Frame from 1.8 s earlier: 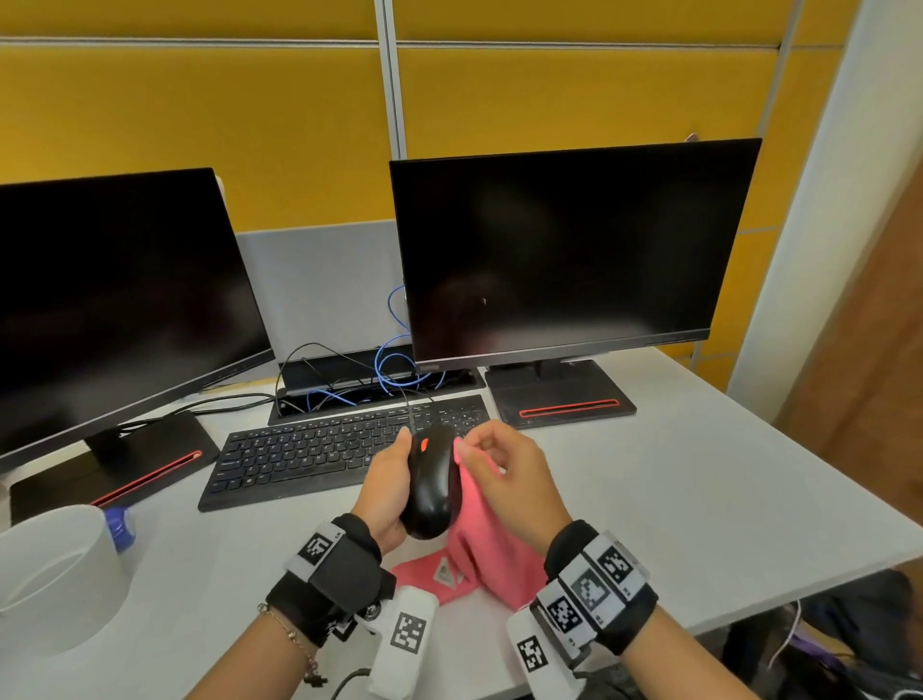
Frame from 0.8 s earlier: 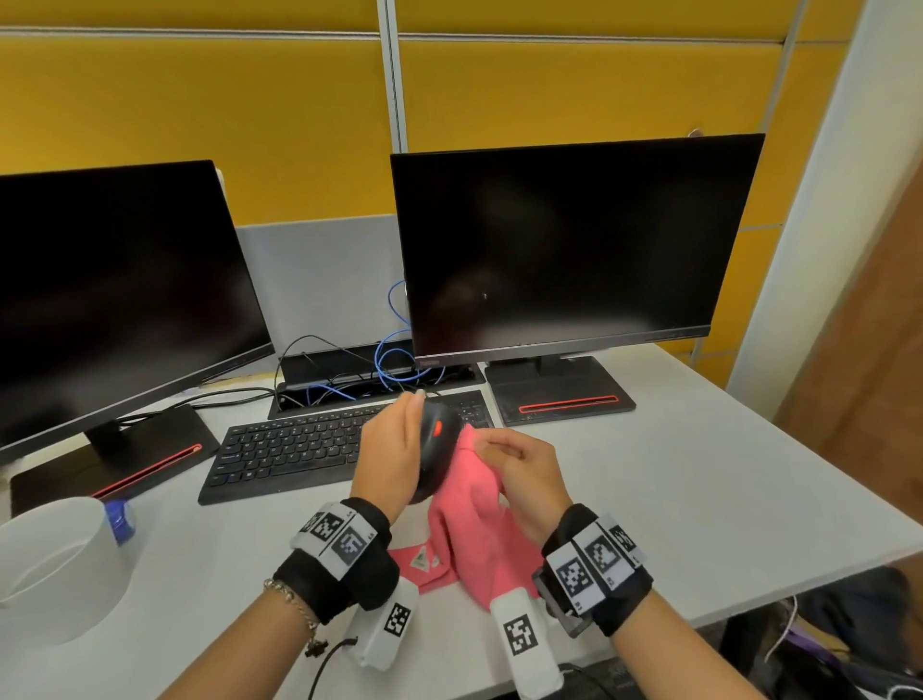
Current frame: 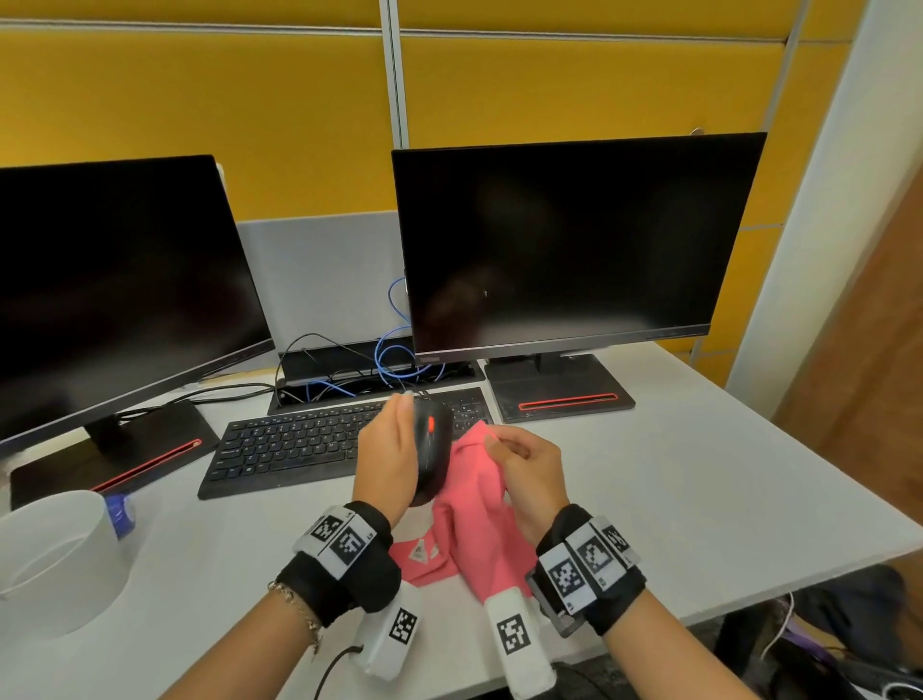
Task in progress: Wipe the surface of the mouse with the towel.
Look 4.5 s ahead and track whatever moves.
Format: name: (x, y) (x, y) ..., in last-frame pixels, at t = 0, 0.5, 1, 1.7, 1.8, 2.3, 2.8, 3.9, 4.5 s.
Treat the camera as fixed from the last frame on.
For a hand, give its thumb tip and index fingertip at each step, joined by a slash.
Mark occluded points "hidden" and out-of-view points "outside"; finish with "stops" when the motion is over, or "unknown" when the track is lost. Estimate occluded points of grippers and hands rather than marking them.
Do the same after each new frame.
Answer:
black computer mouse: (431, 449) (432, 460) (431, 451) (432, 461) (419, 454) (416, 456) (445, 469) (429, 453) (481, 450)
pink towel: (476, 517) (488, 515) (483, 527) (483, 518) (473, 528) (475, 536) (487, 513) (477, 546) (477, 541)
left hand: (411, 401)/(421, 431) (411, 398)/(434, 432) (404, 393)/(443, 413) (409, 408)/(446, 428) (396, 402)/(431, 422) (393, 402)/(427, 426) (428, 400)/(437, 442) (391, 421)/(429, 423) (435, 416)/(482, 426)
right hand: (483, 444)/(476, 432) (496, 429)/(493, 417) (465, 444)/(461, 434) (468, 434)/(461, 422) (457, 454)/(448, 443) (454, 469)/(446, 459) (465, 414)/(456, 411) (462, 449)/(458, 417) (460, 447)/(457, 435)

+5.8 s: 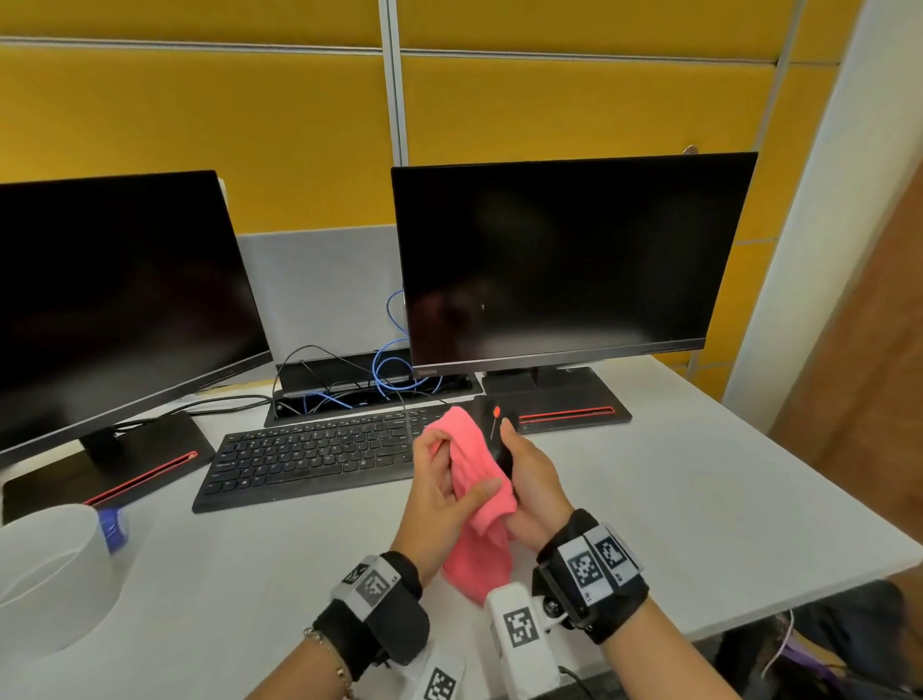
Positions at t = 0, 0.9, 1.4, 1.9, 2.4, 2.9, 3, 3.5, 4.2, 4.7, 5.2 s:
black computer mouse: (498, 437) (474, 438) (474, 418) (466, 452) (477, 421) (438, 465) (445, 461) (457, 407) (473, 466) (500, 440) (439, 451)
pink towel: (476, 498) (451, 489) (463, 488) (449, 503) (465, 496) (413, 524) (416, 515) (448, 463) (442, 464) (451, 509) (549, 511)
left hand: (496, 489)/(462, 430) (431, 417)/(452, 413) (480, 449)/(462, 405) (422, 418)/(453, 434) (480, 460)/(481, 432) (409, 416)/(424, 426) (395, 419)/(420, 427) (432, 436)/(459, 426) (432, 442)/(457, 434) (423, 461)/(432, 421) (410, 413)/(476, 430)
right hand: (498, 422)/(468, 429) (471, 433)/(449, 424) (479, 418)/(463, 418) (461, 441)/(445, 439) (483, 423)/(448, 430) (450, 447)/(431, 439) (460, 437)/(437, 433) (468, 417)/(459, 395) (465, 426)/(444, 426) (499, 404)/(475, 432) (429, 444)/(470, 391)

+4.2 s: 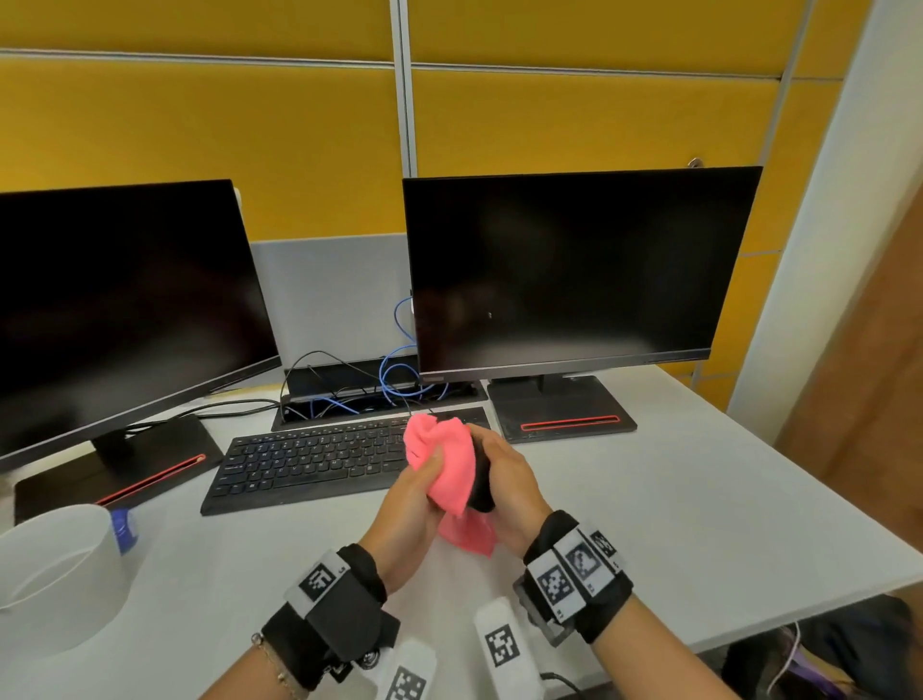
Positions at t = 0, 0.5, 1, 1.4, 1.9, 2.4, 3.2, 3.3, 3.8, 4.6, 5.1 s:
black computer mouse: (480, 473) (508, 448) (447, 458) (429, 451) (440, 455) (455, 440) (452, 470) (431, 473) (431, 480) (453, 439) (424, 440)
pink towel: (450, 471) (459, 515) (556, 518) (486, 521) (464, 523) (468, 512) (467, 467) (448, 458) (444, 452) (463, 521) (487, 518)
left hand: (440, 448)/(464, 441) (430, 467)/(440, 427) (419, 420)/(483, 438) (393, 397)/(457, 429) (456, 417)/(426, 435) (483, 437)/(464, 414) (449, 425)/(485, 423) (424, 414)/(463, 421) (438, 421)/(469, 430) (453, 435)/(440, 397) (453, 449)/(436, 415)
right hand: (472, 433)/(451, 433) (506, 412)/(482, 439) (438, 451)/(477, 398) (463, 463)/(478, 493) (469, 459)/(466, 451) (481, 424)/(461, 415) (459, 429)/(447, 394) (449, 456)/(430, 418) (446, 457)/(425, 417) (468, 432)/(453, 408) (481, 439)/(461, 438)

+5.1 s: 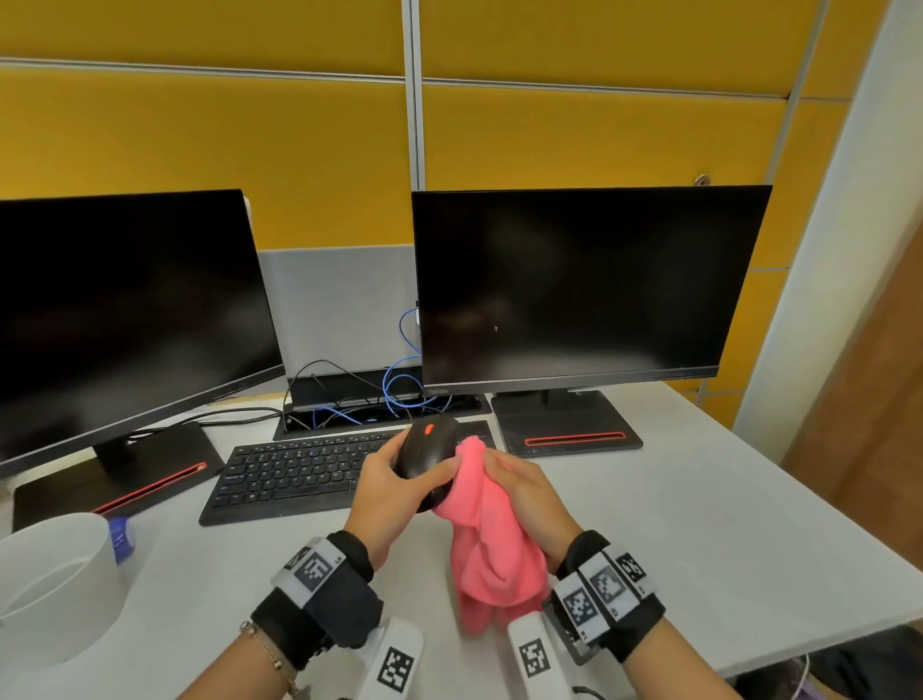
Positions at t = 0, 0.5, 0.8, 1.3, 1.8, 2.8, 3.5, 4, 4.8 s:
black computer mouse: (427, 455) (440, 453) (447, 458) (447, 491) (428, 478) (436, 471) (440, 451) (442, 474) (434, 474)
pink towel: (490, 537) (499, 549) (530, 496) (500, 509) (495, 500) (480, 527) stops
left hand: (456, 465)/(440, 429) (482, 479)/(447, 423) (488, 493)/(454, 445) (478, 531)/(458, 466) (446, 521)/(415, 456) (454, 501)/(453, 437) (455, 486)/(450, 412) (457, 510)/(461, 438) (453, 515)/(424, 426)
right hand: (485, 455)/(464, 454) (481, 467)/(461, 476) (536, 428)/(522, 418) (471, 457)/(465, 454) (506, 438)/(495, 445) (468, 457)/(458, 454) (510, 450)/(478, 459) (482, 447)/(467, 460) (494, 462)/(483, 469)

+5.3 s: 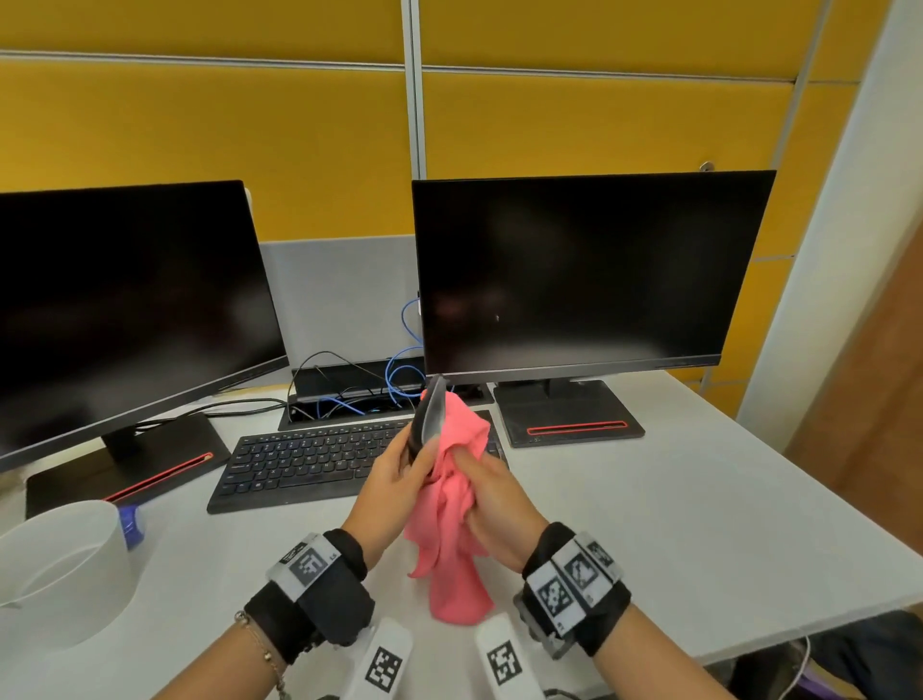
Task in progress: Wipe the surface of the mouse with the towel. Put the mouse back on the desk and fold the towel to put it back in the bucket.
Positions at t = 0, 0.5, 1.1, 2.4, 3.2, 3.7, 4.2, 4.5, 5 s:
black computer mouse: (428, 421) (445, 429) (435, 433) (554, 514) stops
pink towel: (448, 512) (453, 513) (452, 550) (436, 540) (411, 476) (435, 482) (378, 489) (398, 473) (410, 442)
left hand: (438, 444)/(445, 426) (432, 433)/(432, 410) (440, 445)/(417, 406) (429, 499)/(413, 519) (370, 334)/(406, 372) (352, 455)/(395, 349) (362, 398)/(367, 343) (300, 481)/(314, 389) (284, 385)/(289, 375)
right hand: (451, 447)/(425, 453) (474, 427)/(433, 436) (495, 448)/(481, 449) (523, 480)/(536, 470) (462, 435)/(441, 437) (486, 445)/(472, 435) (493, 406)/(494, 392) (504, 405)/(504, 408) (526, 373)/(535, 375)

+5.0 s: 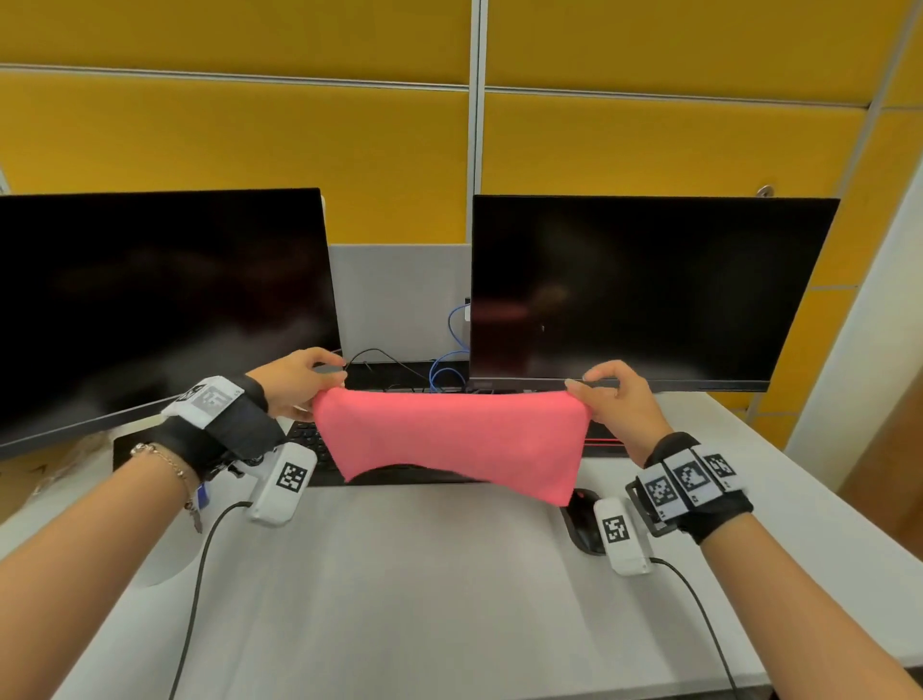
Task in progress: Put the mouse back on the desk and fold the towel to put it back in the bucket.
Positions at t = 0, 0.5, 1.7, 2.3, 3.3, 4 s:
pink towel: (454, 437) (445, 419) (425, 442) (384, 450) (188, 433) (140, 493)
left hand: (345, 374)/(350, 366) (351, 386)/(347, 391) (424, 422)/(421, 388) (363, 422)/(377, 414) (153, 408)/(179, 431) (126, 464)/(100, 474)
right hand: (570, 382)/(578, 384) (563, 389)/(563, 391) (449, 410)/(461, 369) (408, 456)/(413, 415) (201, 415)/(208, 439) (139, 465)/(157, 454)

